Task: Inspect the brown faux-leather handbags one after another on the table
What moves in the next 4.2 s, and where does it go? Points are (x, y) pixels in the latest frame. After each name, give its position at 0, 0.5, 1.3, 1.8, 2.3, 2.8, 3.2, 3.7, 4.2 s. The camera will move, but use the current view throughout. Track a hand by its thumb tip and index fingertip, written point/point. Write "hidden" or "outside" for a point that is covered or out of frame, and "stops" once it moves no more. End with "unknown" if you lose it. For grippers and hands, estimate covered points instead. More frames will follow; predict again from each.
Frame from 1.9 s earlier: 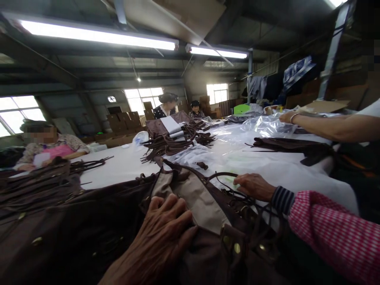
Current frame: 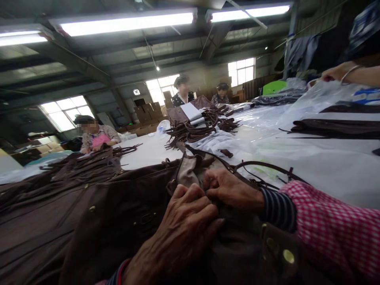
brown faux-leather handbag: (232, 237) (232, 237) (233, 237) (226, 234) (228, 243) (225, 234) (224, 232) (222, 221) (236, 230)
left hand: (222, 221)/(216, 224) (220, 223)/(213, 227) (227, 236)/(217, 231) (228, 240)/(212, 234) (228, 239)/(214, 231) (217, 209)/(205, 219) (212, 183)/(201, 184) (204, 183)/(206, 184) (204, 180)/(203, 183)
right hand: (210, 198)/(209, 193) (209, 198)/(204, 192) (247, 230)/(240, 231) (236, 231)/(241, 226) (227, 217)/(237, 221) (213, 182)/(210, 186) (210, 182)/(210, 184) (212, 184)/(205, 183) (264, 171)/(263, 175)

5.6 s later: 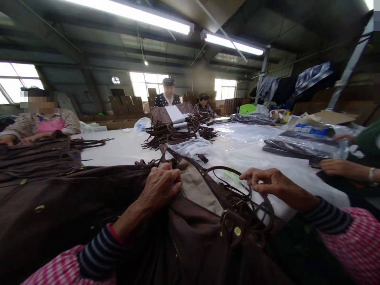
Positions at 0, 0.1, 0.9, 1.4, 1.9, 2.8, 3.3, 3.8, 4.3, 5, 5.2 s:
brown faux-leather handbag: (205, 228) (203, 227) (206, 231) (205, 233) (208, 232) (205, 224) (200, 221) (207, 226) (207, 229) stops
folded brown strap with white-wrapped ends: hidden hidden hidden hidden hidden (198, 161) (194, 158) (180, 174) (204, 204) (184, 197) (183, 197)
right hand: (253, 188)/(260, 193) (250, 185)/(256, 191) (269, 199)/(271, 204) (210, 184)/(215, 198) (205, 177)/(209, 180) (211, 161)/(208, 164) (202, 160)/(205, 161) (217, 166)/(225, 169) (233, 204)/(236, 208) (195, 186)/(198, 182) (201, 187)/(199, 183)

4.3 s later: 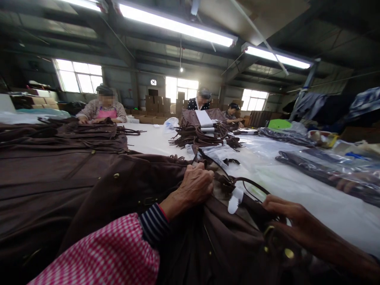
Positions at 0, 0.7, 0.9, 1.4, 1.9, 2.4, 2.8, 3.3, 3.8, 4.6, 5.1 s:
folded brown strap with white-wrapped ends: (252, 206) (234, 194) (231, 193) (233, 198) (236, 199) (238, 201) (239, 204) (239, 203) (239, 203) (239, 203) hidden
right hand: (266, 219)/(270, 224) (225, 188)/(228, 186) (231, 192)/(228, 187) (246, 199)/(236, 196) (241, 195)/(236, 189) (243, 186)/(238, 185) (255, 196)/(248, 186) (259, 196)/(254, 198) (245, 187)/(243, 192) (229, 197)/(225, 197) (225, 193)/(226, 199)

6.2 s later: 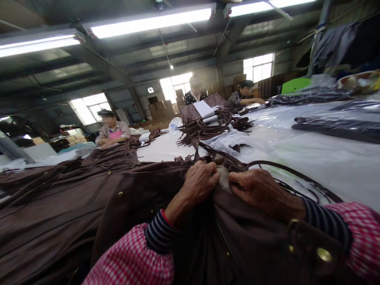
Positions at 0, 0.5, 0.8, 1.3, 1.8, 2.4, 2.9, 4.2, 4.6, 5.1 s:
left hand: (217, 174)/(215, 178) (219, 176)/(218, 182) (218, 179)/(222, 181) (216, 183)/(220, 179) (216, 185)/(223, 183) (220, 179)/(219, 174) (222, 178)/(223, 173) (227, 178)/(227, 180) (223, 172)/(222, 178) (223, 172)/(221, 179)
right hand: (232, 185)/(235, 190) (231, 185)/(234, 190) (230, 185)/(232, 190) (228, 186)/(228, 188) (228, 186)/(228, 188) (228, 187)/(229, 187) (221, 178)/(223, 180) (230, 182)/(226, 177) (224, 171)/(225, 174) (219, 166)/(223, 174)

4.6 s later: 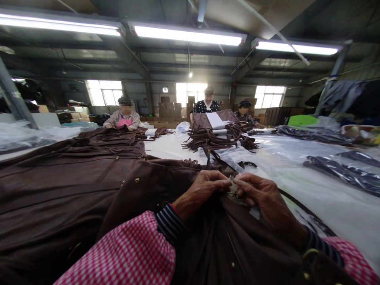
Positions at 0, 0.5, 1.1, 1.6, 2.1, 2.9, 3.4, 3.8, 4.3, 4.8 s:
brown faux-leather handbag: (256, 249) (258, 249) (257, 251) (258, 251) (258, 251) (262, 252) (264, 258) (280, 261) (261, 261) (256, 248)
folded brown strap with white-wrapped ends: (254, 211) (254, 211) (254, 211) (254, 211) (254, 211) (254, 211) (272, 212) (273, 195) (243, 204) hidden
left hand: (236, 183)/(232, 188) (235, 182)/(230, 188) (236, 187)/(233, 192) (235, 189)/(233, 193) (232, 188)/(232, 193) (234, 187)/(235, 188) (233, 217)/(250, 220) (240, 201)/(243, 220) (242, 197)/(246, 217) (255, 206)/(250, 196)
right hand: (236, 181)/(235, 185) (233, 176)/(233, 185) (233, 179)/(235, 190) (232, 181)/(234, 191) (232, 183)/(234, 190) (242, 177)/(243, 182) (275, 215)/(268, 203) (271, 198)/(265, 190) (241, 214)/(234, 208) (264, 222)/(255, 217)

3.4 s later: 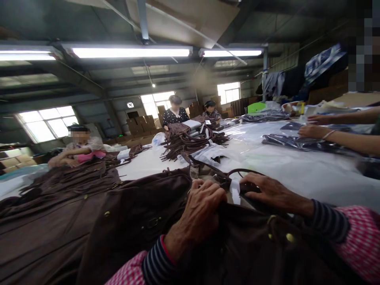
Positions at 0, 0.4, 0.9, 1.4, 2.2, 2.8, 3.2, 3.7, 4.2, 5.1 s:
brown faux-leather handbag: (240, 234) (245, 230) (234, 237) (234, 228) (228, 212) (222, 205) (221, 199) (222, 205) (223, 214) (254, 220)
folded brown strap with white-wrapped ends: (246, 192) (243, 178) (221, 195) hidden hidden hidden hidden hidden hidden hidden
left hand: (213, 211)/(225, 207) (210, 196)/(216, 211) (208, 192)/(214, 208) (224, 195)/(219, 188) (216, 180)/(213, 190) (191, 154)/(192, 159) (186, 154)/(187, 159) (184, 153)/(187, 160) (184, 155)/(185, 161) (252, 156)/(249, 153)
right hand: (246, 195)/(240, 187) (239, 182)/(234, 178) (217, 206)/(213, 202) (237, 204)/(232, 203) (212, 180)/(213, 185) (213, 178)/(213, 179) (190, 159)/(188, 158) (195, 157)/(193, 160) (233, 179)/(231, 185) (299, 219)/(278, 207)

